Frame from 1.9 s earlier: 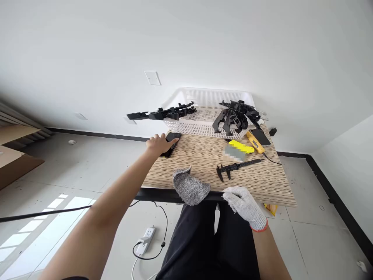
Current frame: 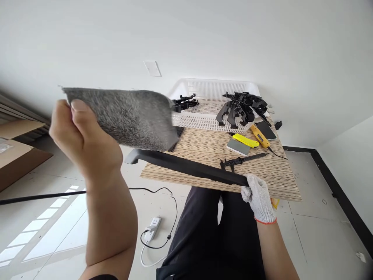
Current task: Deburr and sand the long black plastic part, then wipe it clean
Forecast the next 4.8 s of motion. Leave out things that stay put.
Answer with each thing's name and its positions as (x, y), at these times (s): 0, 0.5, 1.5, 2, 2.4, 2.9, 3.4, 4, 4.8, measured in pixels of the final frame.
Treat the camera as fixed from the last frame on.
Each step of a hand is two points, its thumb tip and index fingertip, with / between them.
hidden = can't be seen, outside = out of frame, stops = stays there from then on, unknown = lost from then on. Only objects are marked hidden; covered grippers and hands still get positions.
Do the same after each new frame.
grey cloth: (125, 118) (186, 182) (184, 180) (205, 184) (209, 185) (185, 166) (188, 181) (228, 185) (227, 185)
long smooth black plastic part: (186, 166) (205, 171) (206, 176) (200, 170) (201, 169) (203, 173) (207, 176) (197, 171) (200, 172)
left hand: (74, 103)/(88, 132) (182, 115)/(187, 117) (194, 185)/(184, 172) (218, 173)/(212, 170) (230, 178)/(231, 167) (164, 139)/(171, 140) (197, 160)/(191, 168) (213, 183)/(221, 164) (196, 169)/(213, 169)
right hand: (245, 172)/(250, 191) (245, 172)/(249, 189) (250, 171)/(255, 186) (251, 174)/(260, 190) (250, 173)/(256, 191) (249, 176)/(255, 193) (249, 177)/(254, 192) (250, 176)/(251, 189) (251, 176)/(253, 192)

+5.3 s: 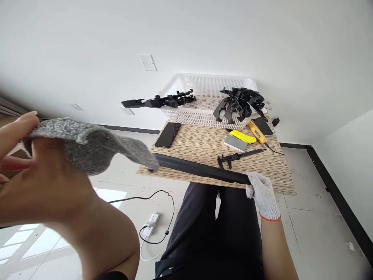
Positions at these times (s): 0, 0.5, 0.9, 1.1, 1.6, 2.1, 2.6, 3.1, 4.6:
grey cloth: (204, 177) (189, 174) (179, 173) (176, 173) (180, 175) (193, 179) (214, 183) (221, 181) (285, 171)
long smooth black plastic part: (195, 169) (194, 169) (199, 170) (197, 170) (199, 170) (196, 170) (197, 167) (193, 171) (190, 177)
right hand: (248, 172)/(243, 182) (247, 172)/(242, 180) (246, 172)/(242, 180) (246, 171)/(243, 178) (246, 170)/(245, 179) (245, 171)/(242, 178) (242, 172)/(240, 181) (249, 172)/(249, 183) (266, 163)/(259, 157)

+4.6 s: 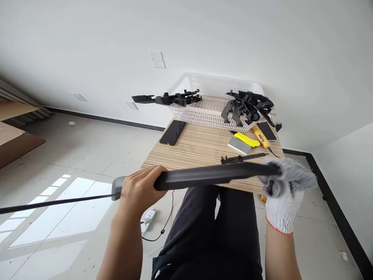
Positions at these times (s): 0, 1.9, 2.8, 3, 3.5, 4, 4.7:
grey cloth: (288, 176) (205, 156) stops
long smooth black plastic part: (195, 176) hidden (204, 169) (205, 167) (206, 166) (197, 149) (203, 136)
black caliper: hidden (229, 154) (217, 158) (216, 158) (212, 158) (225, 165) (216, 171)
right hand: (270, 167)/(263, 160) (238, 166)/(233, 153) (221, 170)/(221, 161) (217, 171)/(217, 164) (213, 171)/(215, 167) (220, 181)/(228, 170) (223, 184)/(220, 185)

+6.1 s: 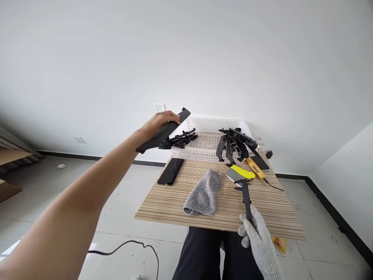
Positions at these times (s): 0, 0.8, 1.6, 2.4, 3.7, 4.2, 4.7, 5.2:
long smooth black plastic part: (163, 132) (172, 145) stops
notched black plastic bracket: (182, 138) (182, 138) (182, 138) (211, 144) hidden (181, 133) (187, 136) hidden
left hand: (174, 127)/(182, 127) (188, 154)/(189, 143) (170, 125)/(169, 128) (206, 148)/(208, 139) unknown

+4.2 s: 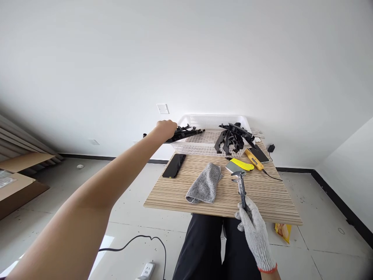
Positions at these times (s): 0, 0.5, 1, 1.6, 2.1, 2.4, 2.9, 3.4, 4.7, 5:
black caliper: (242, 190) (241, 190) (242, 190) (241, 191) (242, 191) (250, 186) (261, 200) hidden (223, 162) (223, 165)
long ribbed black plastic part: (240, 130) (240, 130) (240, 130) (240, 128) (210, 93) (119, 71) (153, 190) (206, 193) (215, 203) (215, 203)
left hand: (175, 137)/(173, 134) (182, 138)/(181, 133) (206, 127)/(207, 119) (234, 122)/(238, 125) (204, 98)/(208, 98) (37, 46)/(45, 51) (90, 90)/(107, 101) (178, 178)/(195, 159) (216, 224)/(217, 215) (216, 224)/(217, 216)
right hand: (241, 207)/(240, 198) (241, 207)/(239, 198) (241, 206)/(240, 198) (241, 206)/(239, 198) (242, 205)/(243, 196) (247, 202)/(253, 189) (235, 226)/(236, 214) (203, 244)/(201, 236) (232, 160)/(237, 164) (233, 159)/(233, 159)

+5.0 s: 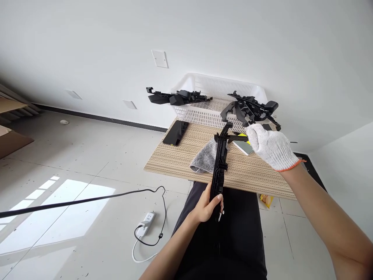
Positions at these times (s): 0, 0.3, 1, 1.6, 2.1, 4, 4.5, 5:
black caliper: (238, 138) (240, 139) (238, 157) (240, 158) (242, 175) (295, 116) (289, 118) (329, 135)
long ribbed black plastic part: (219, 174) (220, 175) (219, 175) (220, 176) (221, 177) (230, 146) (237, 146) (229, 150)
left hand: (222, 194)/(222, 186) (223, 195)/(223, 186) (222, 195)/(222, 187) (223, 195)/(223, 186) (223, 195)/(224, 185) (240, 142)/(233, 143) (249, 144)/(241, 142) (239, 148)/(233, 146)
right hand: (254, 132)/(249, 133) (254, 132)/(257, 134) (256, 153)/(246, 148) (252, 153)/(254, 144) (261, 166)/(254, 155) (289, 124)/(287, 127) (280, 123)/(281, 127) (306, 146)/(306, 142)

